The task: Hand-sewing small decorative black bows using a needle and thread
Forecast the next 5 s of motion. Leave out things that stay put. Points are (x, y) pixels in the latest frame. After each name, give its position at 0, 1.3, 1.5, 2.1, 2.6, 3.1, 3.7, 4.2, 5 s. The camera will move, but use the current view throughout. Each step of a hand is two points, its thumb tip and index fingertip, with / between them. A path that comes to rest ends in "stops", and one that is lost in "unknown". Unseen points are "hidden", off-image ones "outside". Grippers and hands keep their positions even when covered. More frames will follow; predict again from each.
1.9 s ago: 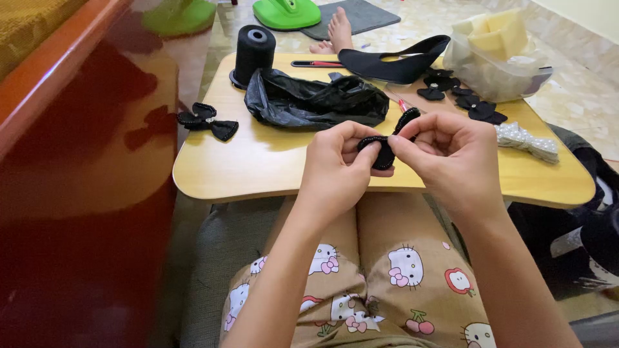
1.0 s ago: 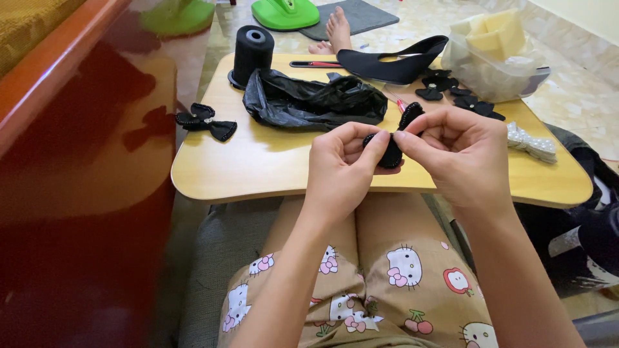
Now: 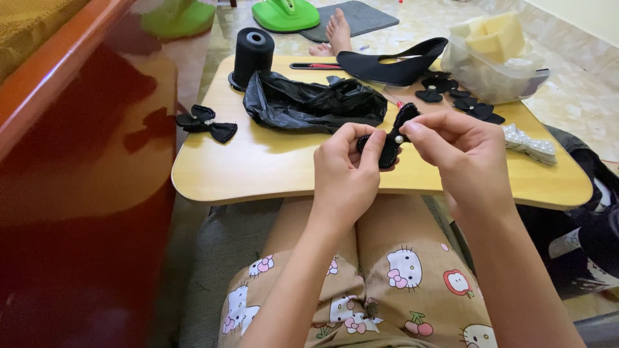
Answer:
black fabric bow with pearl bead: (396, 137) (348, 142) (345, 140) (344, 142) (351, 143) (352, 143) (352, 143) (358, 142) (350, 138)
sewing needle with thread: hidden hidden hidden (346, 150) (344, 145) (345, 145) (345, 145) (342, 138) (338, 129)
left hand: (383, 133)/(383, 141) (333, 138)/(336, 142) (329, 138)/(333, 144) (322, 140)/(326, 143) (330, 141)/(333, 142) (332, 141)/(334, 142) (333, 141)/(335, 141) (345, 142)/(345, 142) (334, 135)/(337, 139)
right hand: (408, 126)/(406, 125) (393, 126)/(382, 129) (375, 136)/(368, 149) (348, 155)/(338, 157) (354, 152)/(341, 157) (356, 151)/(341, 157) (355, 153)/(344, 156) (360, 151)/(349, 154) (392, 116)/(408, 126)

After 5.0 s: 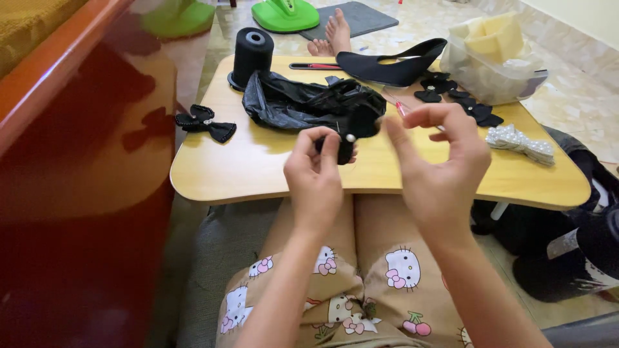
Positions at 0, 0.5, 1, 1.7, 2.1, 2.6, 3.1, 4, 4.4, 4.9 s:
black fabric bow with pearl bead: (349, 137) (365, 137) (349, 137) (367, 155) (363, 150) (364, 158) (369, 156) (370, 161) (370, 162) (367, 165)
sewing needle with thread: (338, 129) hidden hidden hidden hidden (396, 128) (383, 132) (377, 145) (376, 148) (374, 151)
left hand: (334, 134)/(336, 138) (358, 140)/(367, 146) (342, 138)/(351, 145) (358, 146)/(357, 144) (355, 138)/(358, 140) (358, 143)/(363, 151) (365, 140)/(370, 148) (369, 145)/(372, 150) stops
right hand: (391, 116)/(407, 126) (372, 140)/(368, 141) (446, 120)/(437, 122) (378, 139)/(384, 148) (405, 118)/(390, 138) (388, 131)/(383, 131) (396, 131)/(388, 134) (386, 136)/(385, 142) (383, 139)/(385, 147) (381, 142)/(380, 146)

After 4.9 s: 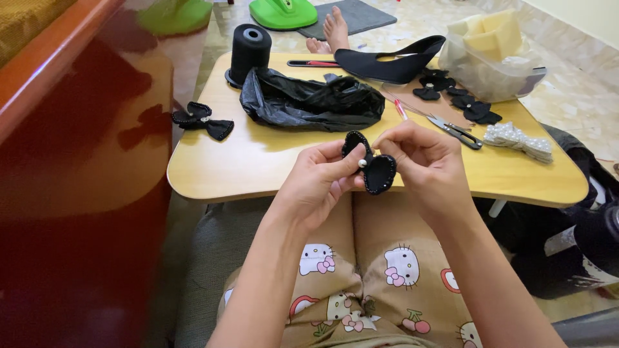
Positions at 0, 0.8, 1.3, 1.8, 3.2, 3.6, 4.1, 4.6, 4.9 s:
black fabric bow with pearl bead: (366, 163) (363, 161) (358, 160) (354, 165) (353, 176) stops
sewing needle with thread: (373, 149) hidden hidden hidden (373, 160) (373, 160) (371, 165) (368, 165) (365, 167)
left hand: (366, 145)/(369, 150) (363, 145)/(364, 149) (357, 144)/(358, 149) (361, 148)/(358, 156) (354, 164)/(354, 171) (354, 162)/(355, 171) (356, 165)/(356, 170) stops
right hand: (380, 140)/(380, 143) (372, 144)/(372, 143) (368, 141)/(371, 131) (363, 151)/(358, 135) (375, 147)/(375, 150) (375, 148)/(374, 149) (373, 150)/(372, 158) (372, 149)/(370, 158) (369, 151)/(366, 162)

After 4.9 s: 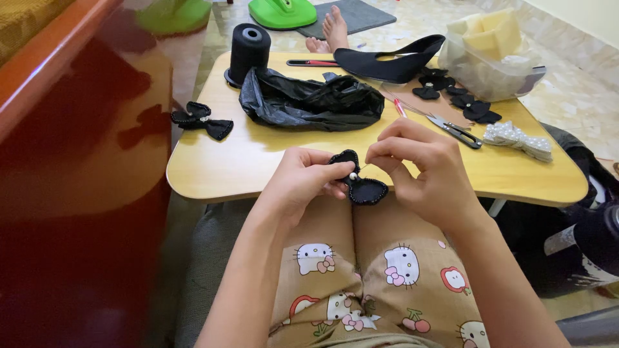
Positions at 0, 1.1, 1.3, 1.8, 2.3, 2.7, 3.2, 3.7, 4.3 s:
black fabric bow with pearl bead: (354, 177) (343, 157) (344, 156) (295, 127) (348, 154) (338, 146) (367, 150) (366, 151) (374, 148)
sewing needle with thread: (365, 166) hidden hidden (376, 168) (386, 153) (396, 140) (408, 122) (408, 123) (416, 124)
left hand: (351, 167)/(352, 172) (341, 142)/(337, 147) (341, 141)/(338, 146) (282, 114)/(279, 118) (336, 143)/(332, 137) (323, 139)/(321, 137) (352, 137)/(351, 139) (357, 137)/(355, 143) (339, 155)/(335, 149)
right hand: (369, 150)/(366, 161) (351, 175)/(345, 149) (348, 173)/(344, 159) (379, 177)/(377, 174) (439, 115)/(436, 119) (420, 120)/(419, 126) (381, 129)/(382, 138) (381, 132)/(382, 142) (390, 130)/(392, 141)

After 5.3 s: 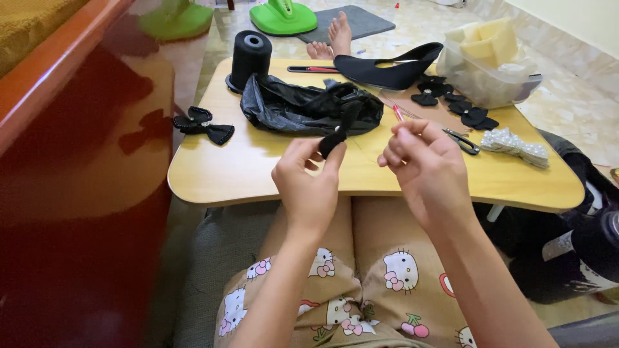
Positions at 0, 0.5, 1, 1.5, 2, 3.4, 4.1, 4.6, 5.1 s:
sewing needle with thread: (375, 143) (356, 151) stops
left hand: (341, 147)/(334, 142) (341, 138)/(343, 146) (333, 137)/(334, 147) (334, 138)/(337, 148) (332, 137)/(334, 145) (341, 135)/(341, 146) stops
right hand: (400, 129)/(395, 127) (358, 157)/(361, 145) (359, 163)/(362, 153) (359, 164)/(361, 154) (359, 162)/(363, 152) (366, 157)/(366, 153) stops

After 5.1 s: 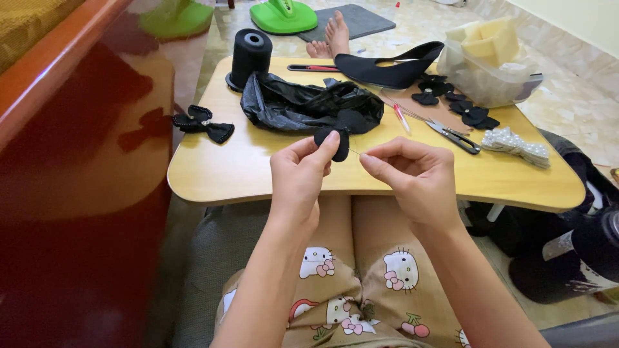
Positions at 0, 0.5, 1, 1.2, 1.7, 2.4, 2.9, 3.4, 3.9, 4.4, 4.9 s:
black fabric bow with pearl bead: (341, 131) (341, 130) (341, 132) (341, 131) (347, 132) (353, 137) (340, 133) (348, 128) (353, 145) (355, 145) (344, 136)
sewing needle with thread: (354, 152) (355, 152) (353, 151) (354, 151) (357, 147) (348, 136) (333, 147) (319, 157) (330, 156) (342, 155) (355, 153)
left hand: (340, 135)/(339, 141) (339, 134)/(338, 142) (340, 134)/(338, 143) (339, 135)/(338, 144) (350, 140)/(346, 143) (360, 143)/(356, 144) (344, 147)/(342, 146) (349, 143)/(346, 140) (356, 156)/(352, 153) (356, 155)/(353, 156) (344, 145)/(342, 148)
right hand: (362, 158)/(364, 149) (359, 157)/(365, 150) (359, 159)/(365, 150) (360, 159)/(367, 150) (359, 153)/(366, 145) (352, 145)/(375, 135) (395, 115)/(394, 122) (360, 146)/(354, 142) (424, 123)/(417, 129) (439, 113)/(434, 125) (360, 166)/(354, 160)

